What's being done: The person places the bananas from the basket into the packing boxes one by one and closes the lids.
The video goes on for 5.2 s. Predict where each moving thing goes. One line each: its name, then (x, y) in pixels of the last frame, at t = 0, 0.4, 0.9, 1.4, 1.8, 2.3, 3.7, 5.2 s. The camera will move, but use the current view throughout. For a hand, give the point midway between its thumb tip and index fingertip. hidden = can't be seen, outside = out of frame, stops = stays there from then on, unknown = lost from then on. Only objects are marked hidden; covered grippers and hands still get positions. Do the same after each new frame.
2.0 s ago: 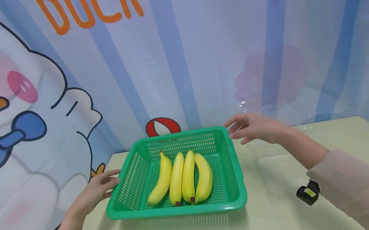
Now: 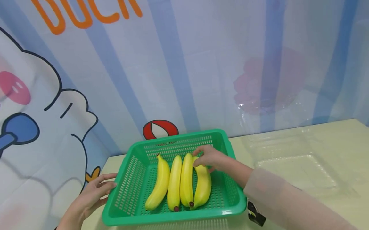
yellow banana: (204, 182) (204, 182) (204, 182) (204, 181) (204, 180) (202, 179) (199, 174) (206, 158)
right hand: (192, 157) (197, 157) (200, 161) (200, 163) (197, 166) (195, 166) (193, 159) (199, 145)

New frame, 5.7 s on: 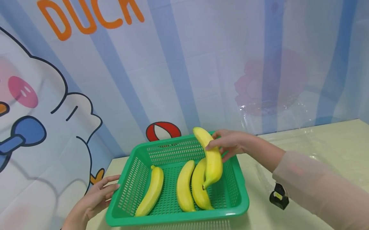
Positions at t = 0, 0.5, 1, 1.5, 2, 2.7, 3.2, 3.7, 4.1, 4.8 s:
yellow banana: (213, 156) (220, 150) (234, 147) (246, 144) (256, 144) (268, 144) (274, 143) (280, 144) (285, 146) (293, 149)
right hand: (206, 143) (212, 138) (225, 134) (236, 132) (246, 133) (257, 133) (262, 132) (268, 133) (273, 136) (281, 138)

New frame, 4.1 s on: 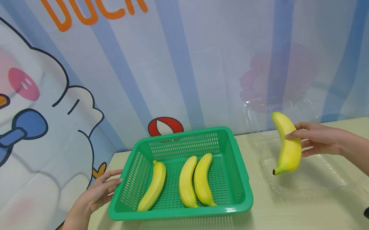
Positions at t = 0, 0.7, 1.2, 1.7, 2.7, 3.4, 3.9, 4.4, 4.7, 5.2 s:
yellow banana: (291, 144) (298, 147) (301, 149) (305, 152) (307, 160) (308, 162) (308, 163) (305, 174) stops
right hand: (278, 134) (286, 136) (290, 140) (294, 143) (297, 149) (297, 151) (303, 144) (300, 132) (293, 127) (277, 122)

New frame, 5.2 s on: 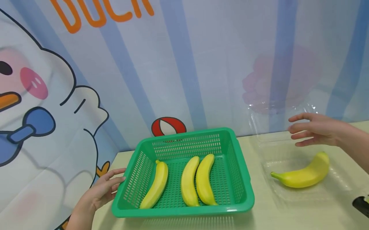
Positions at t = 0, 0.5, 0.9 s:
right hand: (279, 124) (261, 119) (249, 121)

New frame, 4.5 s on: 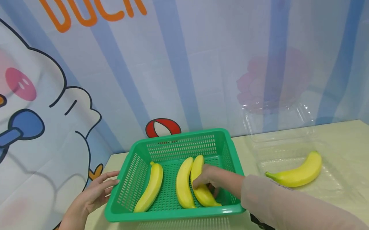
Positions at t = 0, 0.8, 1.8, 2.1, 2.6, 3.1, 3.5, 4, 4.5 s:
yellow banana: (198, 184) (196, 185) (192, 183) (190, 181) (188, 174) (191, 166) (195, 161) (203, 157) (211, 153)
right hand: (197, 178) (195, 181) (190, 179) (188, 176) (186, 168) (188, 159) (191, 155) (199, 149) (206, 146)

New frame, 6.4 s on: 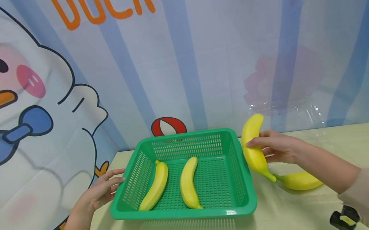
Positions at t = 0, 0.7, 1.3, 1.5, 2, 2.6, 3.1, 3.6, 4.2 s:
yellow banana: (252, 149) (266, 150) (277, 155) (279, 156) (282, 159) (284, 162) stops
right hand: (243, 141) (255, 143) (266, 146) (268, 147) (271, 150) (273, 154) stops

